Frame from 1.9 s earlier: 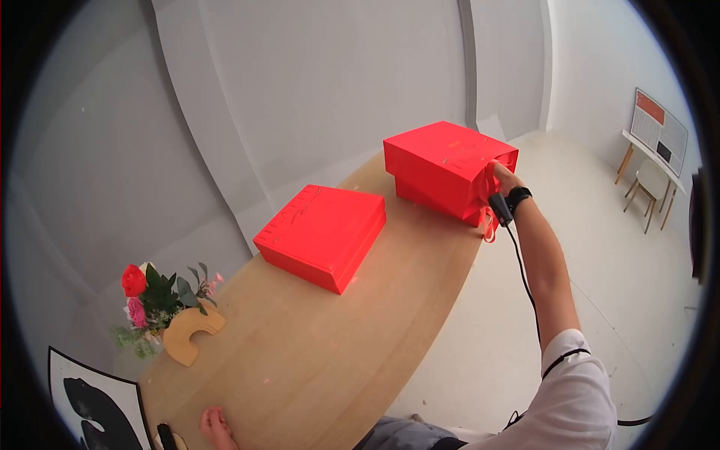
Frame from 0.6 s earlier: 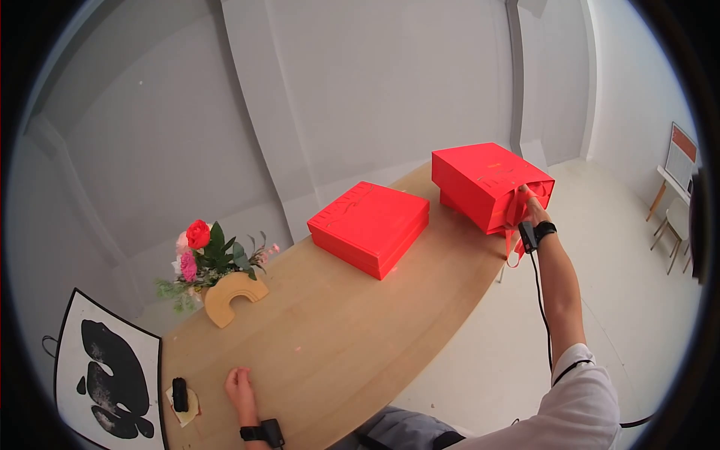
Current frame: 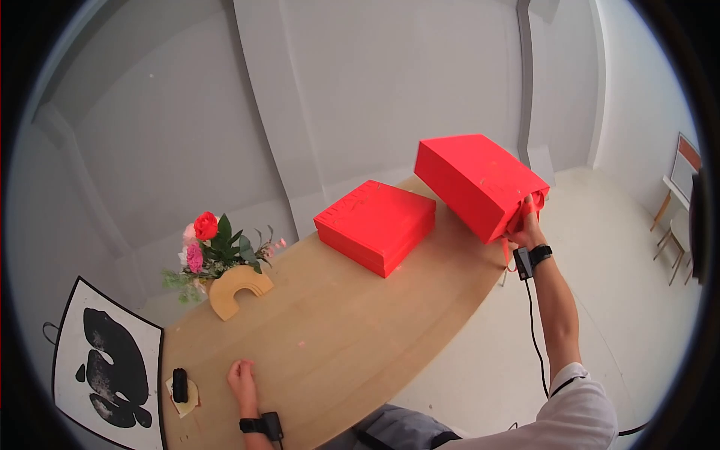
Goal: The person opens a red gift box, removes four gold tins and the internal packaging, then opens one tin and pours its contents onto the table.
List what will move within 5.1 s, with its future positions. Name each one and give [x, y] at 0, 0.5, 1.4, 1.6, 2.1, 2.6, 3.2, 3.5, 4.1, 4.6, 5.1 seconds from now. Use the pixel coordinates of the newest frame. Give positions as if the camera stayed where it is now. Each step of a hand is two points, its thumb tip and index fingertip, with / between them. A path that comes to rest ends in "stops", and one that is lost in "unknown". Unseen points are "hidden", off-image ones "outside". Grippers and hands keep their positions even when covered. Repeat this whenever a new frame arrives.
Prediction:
red paper gift bag with ribbon handles: [478, 182] [405, 194] [396, 207] [395, 209] [393, 208] [392, 202] [395, 194] [400, 188] [397, 197] [405, 189] [405, 189]
red gift box with HEALTH lettering: hidden hidden hidden hidden [435, 238] [439, 242] [453, 243] [467, 243] [479, 282] [441, 327] [362, 357]
left hand: [245, 362]/[251, 368] [378, 315]/[351, 294] [415, 269]/[395, 256] [413, 265]/[400, 257] [410, 266]/[402, 267] [405, 255]/[401, 260] [396, 245]/[391, 252] [387, 242]/[382, 248] [366, 228]/[362, 234] [340, 277]/[347, 278] [264, 382]/[288, 375]
right hand: [529, 190]/[507, 196] [456, 195]/[432, 202] [441, 210]/[423, 216] [441, 211]/[423, 218] [443, 213]/[428, 220] [470, 219]/[454, 225] [501, 231]/[488, 243] [526, 237]/[509, 241] [549, 277]/[524, 280] [516, 319]/[489, 323] [434, 351]/[411, 355]

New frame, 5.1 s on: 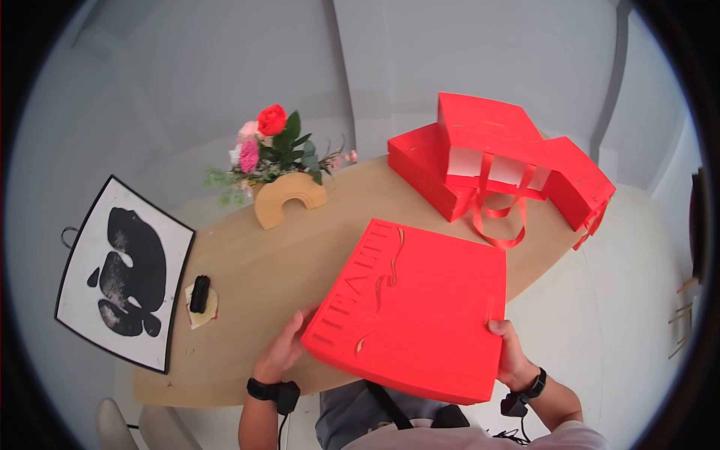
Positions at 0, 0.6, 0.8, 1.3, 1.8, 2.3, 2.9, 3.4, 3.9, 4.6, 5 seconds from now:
red gift box with HEALTH lettering: [416, 306] [332, 313] [325, 313] stops
left hand: [299, 311]/[325, 306] [245, 295]/[257, 286] [241, 285]/[256, 276] [241, 275]/[261, 275] [231, 280]/[248, 266] [237, 281]/[252, 271] stops
right hand: [492, 322]/[463, 317] [377, 362]/[368, 358] [365, 364]/[352, 368] [363, 366]/[355, 382] [386, 198]/[377, 201] [359, 215]/[346, 224] [354, 226]/[342, 229] stops

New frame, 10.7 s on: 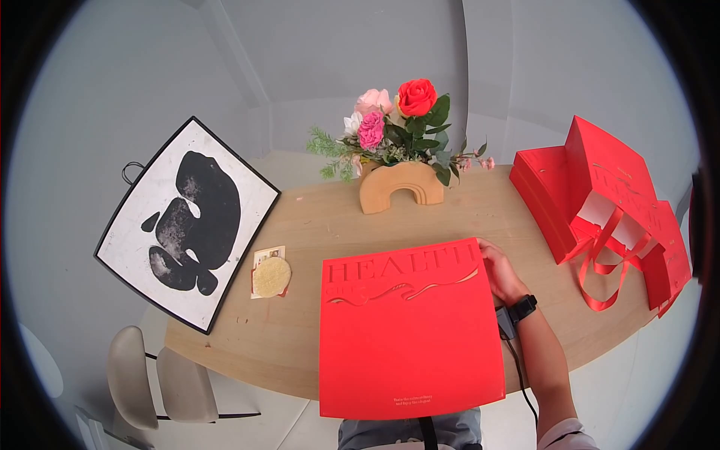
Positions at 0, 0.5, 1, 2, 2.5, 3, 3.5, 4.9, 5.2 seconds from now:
red gift box with HEALTH lettering: hidden [410, 331] [411, 331] [413, 305] [416, 306] [422, 302] stops

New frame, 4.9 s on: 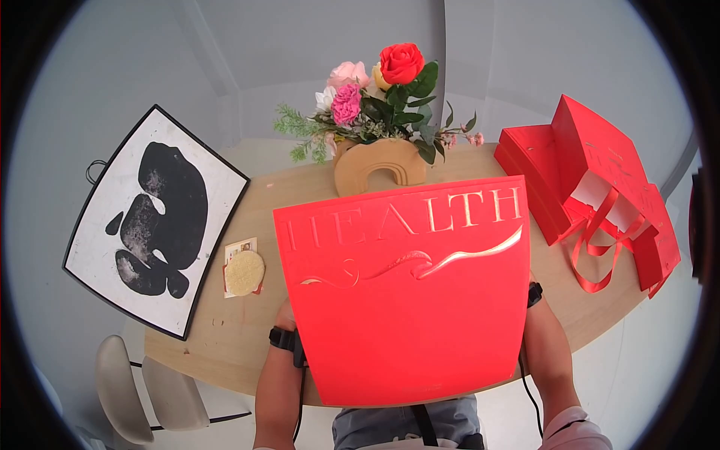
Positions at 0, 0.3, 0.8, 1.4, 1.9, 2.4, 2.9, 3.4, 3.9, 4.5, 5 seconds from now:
red gift box with HEALTH lettering: [407, 295] [408, 293] [409, 287] [409, 268] [409, 266] stops
left hand: [329, 301]/[328, 280] [328, 297]/[327, 274] [333, 300]/[338, 282] [330, 273]/[340, 270] [326, 266]/[342, 267] [324, 265]/[342, 267] [325, 264]/[341, 265] [323, 262]/[343, 264] [326, 264]/[343, 267] [320, 262]/[342, 267] [319, 261]/[339, 263]
right hand: [482, 279]/[471, 246] [487, 279]/[476, 244] [489, 271]/[471, 239] [486, 245]/[471, 243] [493, 241]/[473, 237] stops

